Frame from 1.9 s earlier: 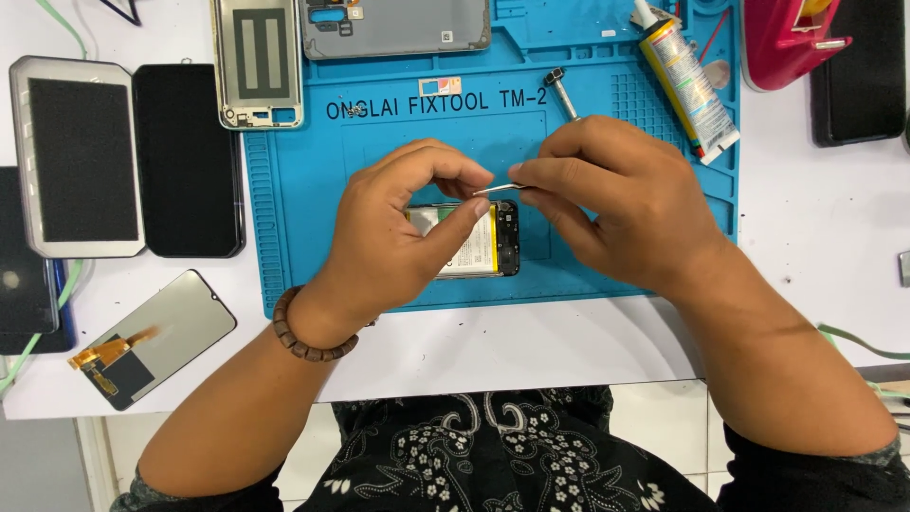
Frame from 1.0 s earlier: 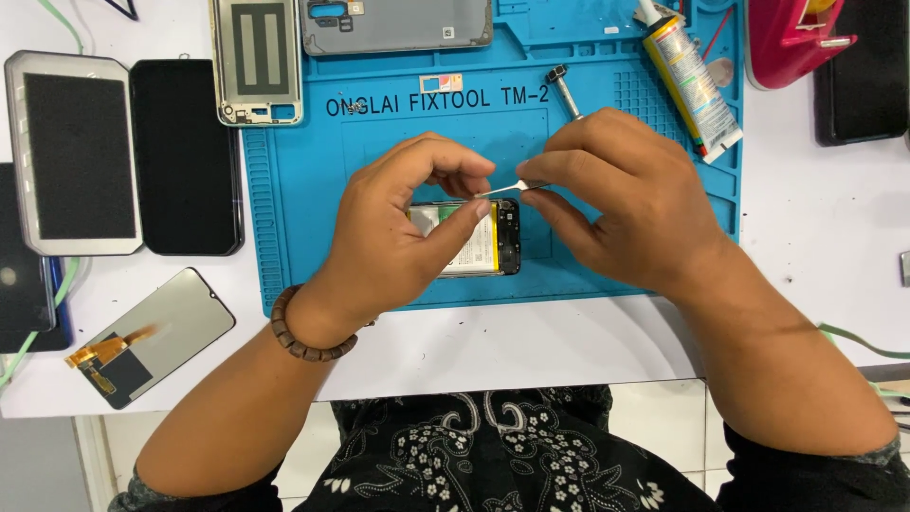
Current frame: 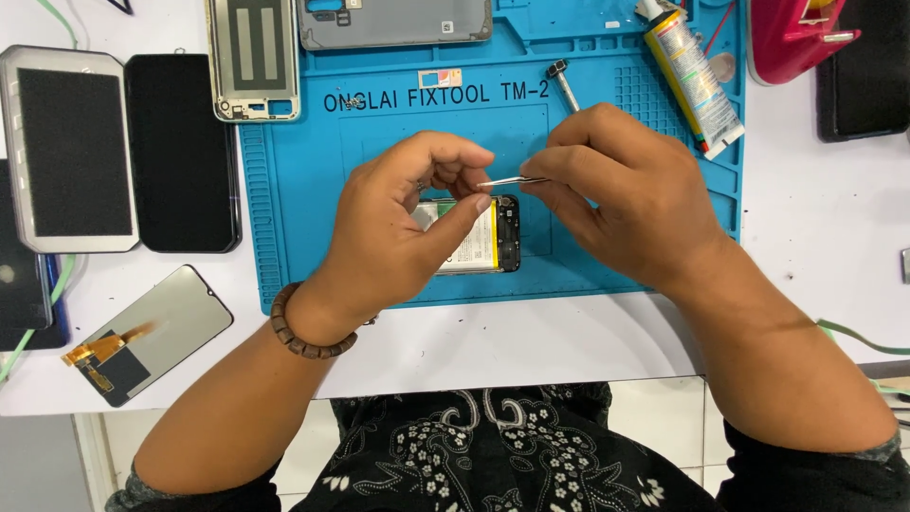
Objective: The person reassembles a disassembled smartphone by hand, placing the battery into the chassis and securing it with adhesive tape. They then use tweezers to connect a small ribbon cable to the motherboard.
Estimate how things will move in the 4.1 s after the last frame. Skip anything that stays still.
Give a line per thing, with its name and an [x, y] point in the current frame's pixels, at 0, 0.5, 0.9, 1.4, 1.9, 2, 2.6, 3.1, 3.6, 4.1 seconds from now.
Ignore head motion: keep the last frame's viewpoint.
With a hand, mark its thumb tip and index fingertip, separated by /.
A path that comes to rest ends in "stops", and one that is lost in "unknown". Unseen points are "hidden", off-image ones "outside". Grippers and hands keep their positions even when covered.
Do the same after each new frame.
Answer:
left hand: [486, 193]/[491, 164] [485, 194]/[488, 156] [481, 189]/[481, 154] [483, 189]/[490, 188] [488, 190]/[493, 192] [486, 190]/[492, 191] [488, 197]/[497, 192] [488, 202]/[498, 191] [490, 201]/[496, 182] [492, 201]/[492, 183]
right hand: [524, 174]/[530, 167] [528, 170]/[526, 157] [529, 168]/[530, 157] [526, 172]/[534, 159] [522, 175]/[529, 164] [524, 177]/[527, 161] [528, 171]/[541, 171] [525, 177]/[518, 156] [525, 181]/[516, 161] [523, 194]/[505, 159]

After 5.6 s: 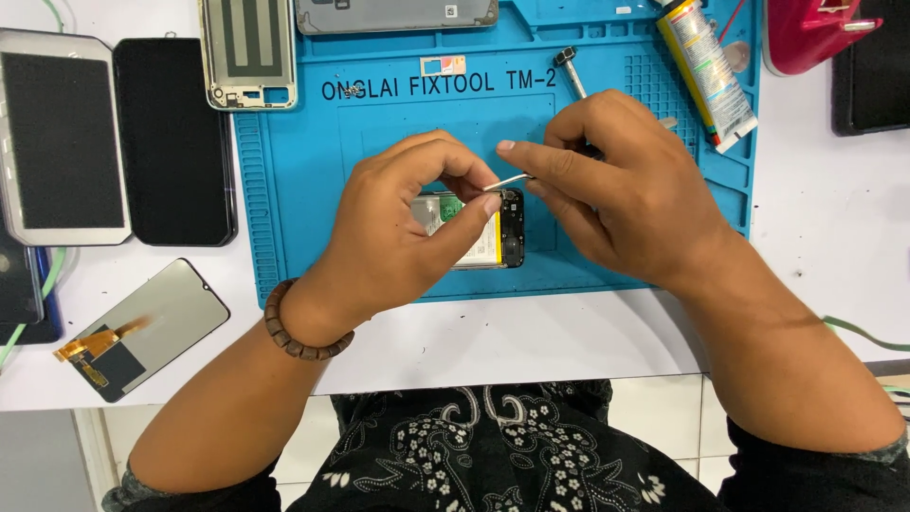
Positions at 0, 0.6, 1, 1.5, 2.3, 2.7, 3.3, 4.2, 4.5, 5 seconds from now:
metal tweezers: [523, 176] [516, 180] [519, 179] [522, 152] [530, 184] stops
small piece of clear adhesive tape: hidden hidden hidden hidden [506, 198] [475, 213] [377, 247] [380, 255] stops
left hand: [491, 195]/[495, 195] [494, 194]/[496, 189] [503, 198]/[499, 164] [436, 138]/[428, 154] [504, 207]/[492, 206] [449, 258]/[428, 153] [407, 300]/[376, 267] [407, 305]/[387, 268] [412, 309]/[388, 267] [416, 307]/[392, 267]
right hand: [536, 172]/[508, 150] [539, 162]/[520, 166] [529, 176]/[518, 159] [528, 150]/[527, 135] [515, 201]/[513, 197] [496, 186]/[497, 200] [399, 223]/[414, 244] [403, 237]/[405, 239] [405, 235]/[406, 240] [411, 234]/[413, 235]

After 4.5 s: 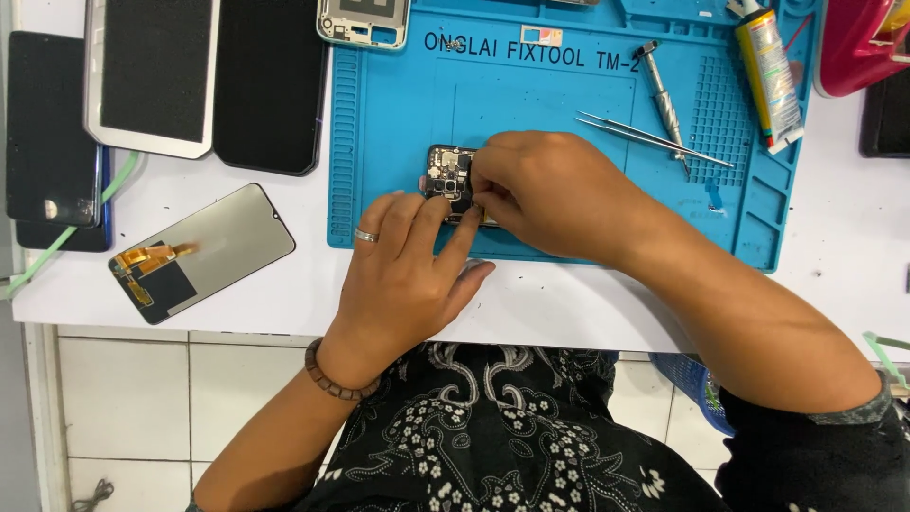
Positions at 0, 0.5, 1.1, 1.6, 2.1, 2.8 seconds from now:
small piece of clear adhesive tape: [476, 201] [476, 200] [481, 197] [496, 199] hidden hidden
left hand: [489, 259]/[476, 216] [491, 259]/[478, 216] [497, 265]/[475, 215] [486, 261]/[480, 228] [833, 140]/outside [830, 114]/outside
right hand: [491, 189]/[489, 195] [493, 190]/[495, 192] [484, 188]/[502, 183] [768, 25]/[758, 39] outside/[905, 109] [902, 85]/[893, 100]

